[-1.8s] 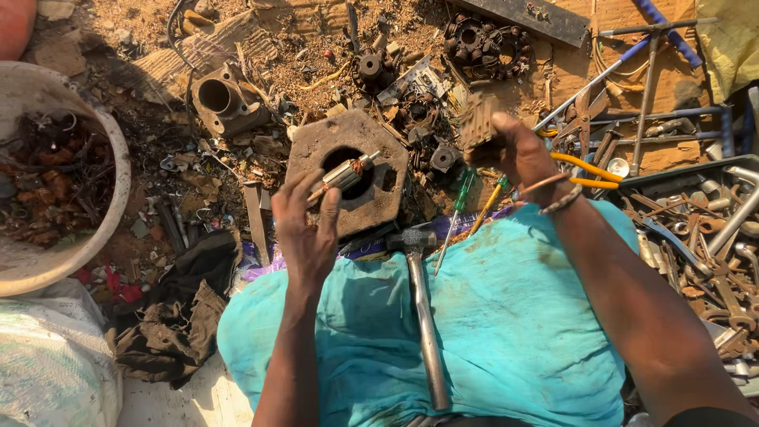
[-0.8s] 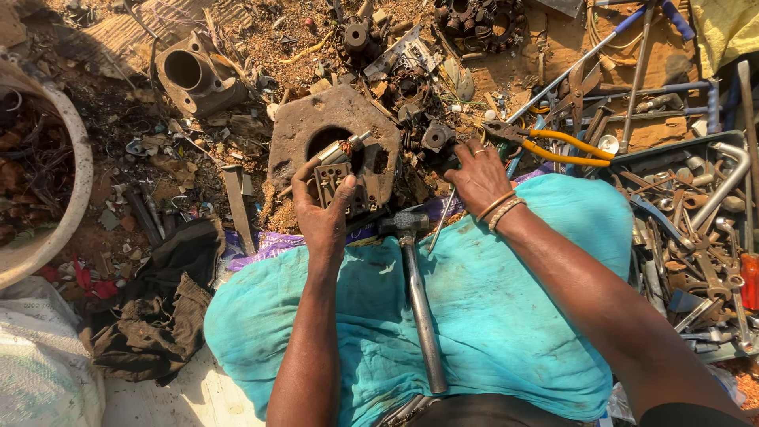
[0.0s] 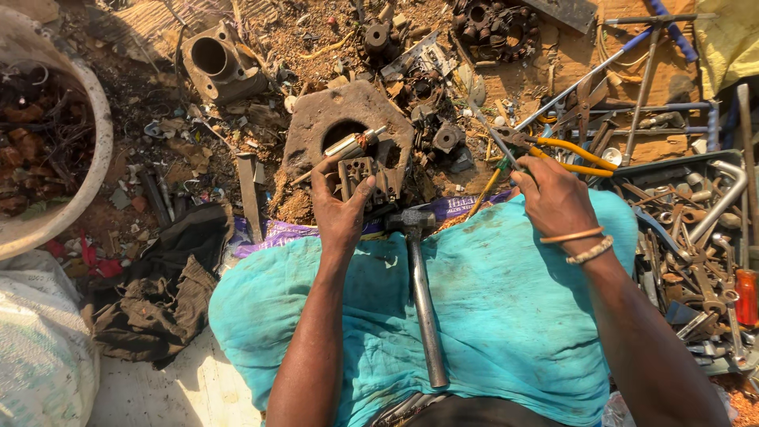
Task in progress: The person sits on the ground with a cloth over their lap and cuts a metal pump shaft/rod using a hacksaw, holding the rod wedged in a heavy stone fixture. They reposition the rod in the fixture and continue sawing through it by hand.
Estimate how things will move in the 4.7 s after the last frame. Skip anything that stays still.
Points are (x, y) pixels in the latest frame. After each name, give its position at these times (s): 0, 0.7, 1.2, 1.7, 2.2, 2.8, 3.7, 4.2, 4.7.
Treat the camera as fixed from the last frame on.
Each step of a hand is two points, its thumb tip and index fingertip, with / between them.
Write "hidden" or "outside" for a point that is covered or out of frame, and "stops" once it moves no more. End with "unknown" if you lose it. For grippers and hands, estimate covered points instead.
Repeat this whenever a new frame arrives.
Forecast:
rusty finned metal block: (362, 180) (369, 181) (373, 182) (373, 183) (375, 183) (376, 182) (381, 174) (394, 147) (395, 138)
green-handled screwdriver with steel shaft: (512, 160) (535, 84) stops
screwdriver with yellow shaft and green handle: (489, 187) (489, 187) (489, 187) (503, 158) (479, 163) (506, 123) (505, 121) (397, 43) (203, 291)
yellow-handled pliers: (555, 151) (555, 151) (534, 129) (529, 125) stops
left hand: (374, 180)/(343, 159) (376, 181)/(343, 157) (380, 185)/(350, 157) (382, 184)/(351, 155) (383, 185)/(354, 155) (385, 184)/(354, 154) (388, 177)/(357, 145) (401, 161)/(370, 132) (407, 159)/(380, 124)
right hand: (512, 175)/(517, 164) (496, 175)/(492, 174) (511, 166)/(493, 162) (522, 137)/(515, 133) (499, 157)/(479, 161) (501, 147)/(509, 140) (512, 136)/(514, 132) (467, 25)/(464, 21) (358, 191)/(376, 181)

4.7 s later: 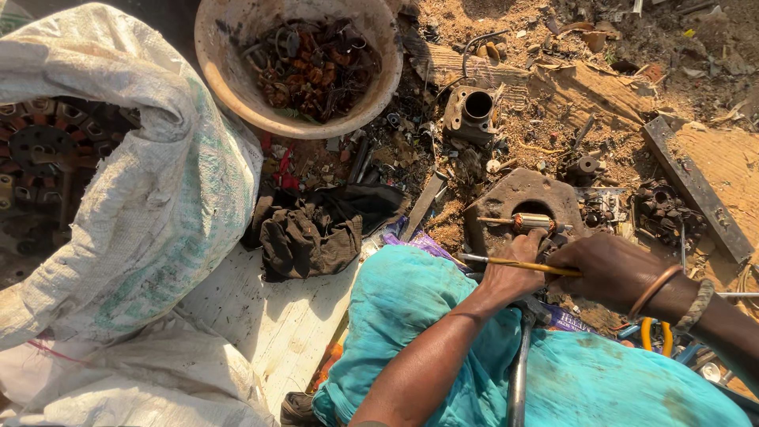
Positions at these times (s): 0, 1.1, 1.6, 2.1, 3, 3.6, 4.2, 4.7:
rusty finned metal block: (547, 247) (538, 277) (535, 271) (537, 275) (537, 276) (537, 279) (540, 280) (547, 285)
screwdriver with yellow shaft and green handle: (540, 267) (628, 352) (630, 339) (618, 314) (613, 306) (609, 299) (602, 273) (597, 277)
left hand: (548, 268)/(540, 229) (533, 295)/(540, 262) (531, 280)/(528, 243) (528, 292)/(529, 248) (528, 295)/(527, 250) (530, 296)/(528, 251) (532, 296)/(531, 252) (544, 302)/(538, 256)
right hand: (543, 268)/(560, 270) (654, 404)/(653, 375) (655, 383)/(655, 354) (639, 349)/(637, 323) (644, 353)/(629, 320) (643, 343)/(625, 311) (619, 287)/(635, 289) (652, 311)/(642, 282)

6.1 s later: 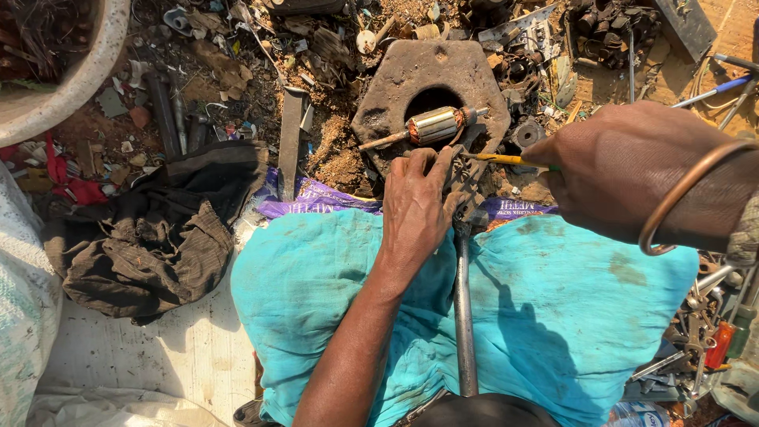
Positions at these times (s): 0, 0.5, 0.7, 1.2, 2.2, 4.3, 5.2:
rusty finned metal block: (463, 178) (462, 175) (460, 172) (451, 168) (467, 172) hidden hidden
screwdriver with yellow shaft and green handle: (512, 160) (526, 155) (506, 150) (566, 214) (540, 248) hidden (626, 106)
left hand: (458, 197)/(447, 146) (451, 191)/(447, 143) (455, 188)/(446, 140) (444, 199)/(439, 135) (409, 161)/(469, 145) (436, 176)/(417, 108) (405, 136)/(388, 105)
right hand: (563, 175)/(580, 176) (567, 165)/(584, 163) (551, 177)/(577, 165) (570, 251)/(576, 219) (551, 293)/(552, 268) unknown

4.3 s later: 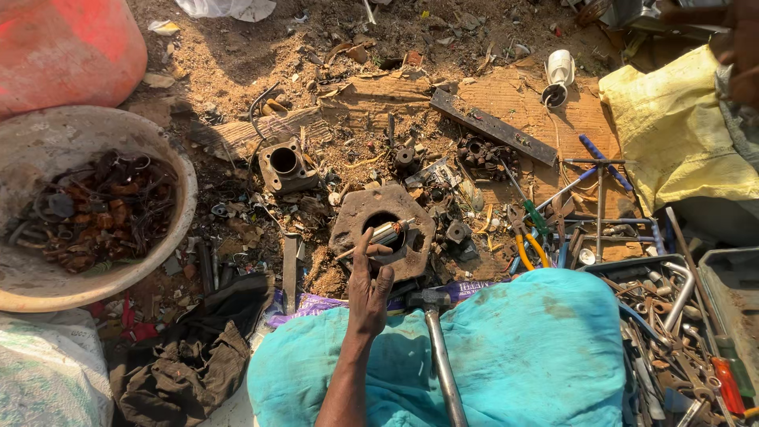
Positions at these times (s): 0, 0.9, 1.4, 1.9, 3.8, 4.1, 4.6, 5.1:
metal rotor shaft with copper windings: (382, 235) (379, 238) (370, 241) (350, 234) (379, 228) stops
screwdriver with yellow shaft and green handle: hidden (529, 204) (484, 213) stops
rusty hacksaw: hidden hidden outside outside (491, 258) (465, 246) (424, 253) (411, 246)
left hand: (387, 268)/(369, 231) (371, 253)/(355, 235) (376, 250)/(356, 228) (361, 246)/(340, 231) (377, 245)/(362, 229) (389, 248)/(369, 225) (389, 248)/(374, 223) (386, 238)/(374, 222)

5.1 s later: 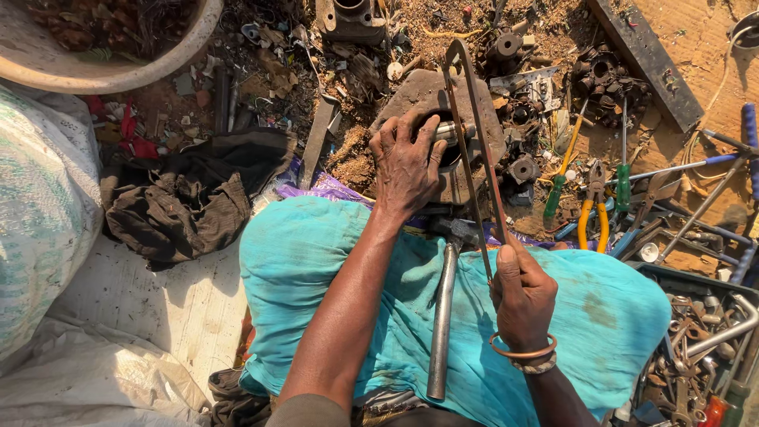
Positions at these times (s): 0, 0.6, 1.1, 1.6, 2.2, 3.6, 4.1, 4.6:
metal rotor shaft with copper windings: (444, 133) (445, 120) (445, 122) (447, 121) (448, 125) (437, 122) (435, 137) (445, 179)
rusty hacksaw: (477, 168) (479, 125) (487, 142) (489, 148) (482, 130) (605, 159) (604, 165) (615, 180)
left hand: (441, 144)/(434, 119) (423, 79)/(414, 67) (419, 89)/(414, 66) (419, 87)/(413, 60) (416, 92)/(405, 61) (414, 88)/(416, 72) (444, 150)/(436, 123) (449, 197)/(453, 162)
right hand: (507, 252)/(501, 228) (499, 214)/(493, 195) (520, 231)/(511, 210) (528, 239)/(520, 218) (519, 204)/(511, 185) (607, 213)/(584, 198) (591, 200)/(570, 186) (598, 218)/(575, 199)

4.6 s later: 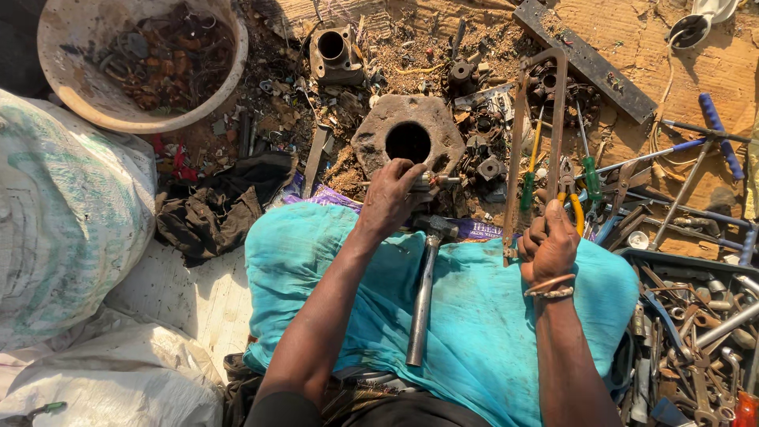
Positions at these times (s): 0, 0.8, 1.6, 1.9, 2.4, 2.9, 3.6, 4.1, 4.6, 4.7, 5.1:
metal rotor shaft with copper windings: (419, 183) (410, 180) (409, 182) (410, 183) (411, 181) (410, 178) (407, 176) (417, 187) (457, 238) (461, 247) (467, 264)
rusty hacksaw: (536, 154) (443, 169) (446, 187) (438, 153) (435, 150) (442, 141) (465, 133) (543, 162) (536, 163) (535, 163) (534, 157)
left hand: (425, 199)/(424, 167) (410, 199)/(410, 167) (416, 204)/(412, 172) (418, 204)/(413, 172) (418, 203)/(415, 172) (414, 199)/(413, 167) (414, 197)/(414, 164) (424, 209)/(424, 172) (468, 265)/(470, 217) (472, 274)/(475, 225) (478, 294)/(485, 246)
right hand: (556, 202)/(538, 190) (474, 233)/(456, 223) (485, 248)/(462, 238) (472, 222)/(456, 213) (466, 234)/(460, 221) (476, 213)/(459, 206) (502, 180)/(480, 172) (571, 214)/(548, 203) (567, 202)/(545, 194) stops

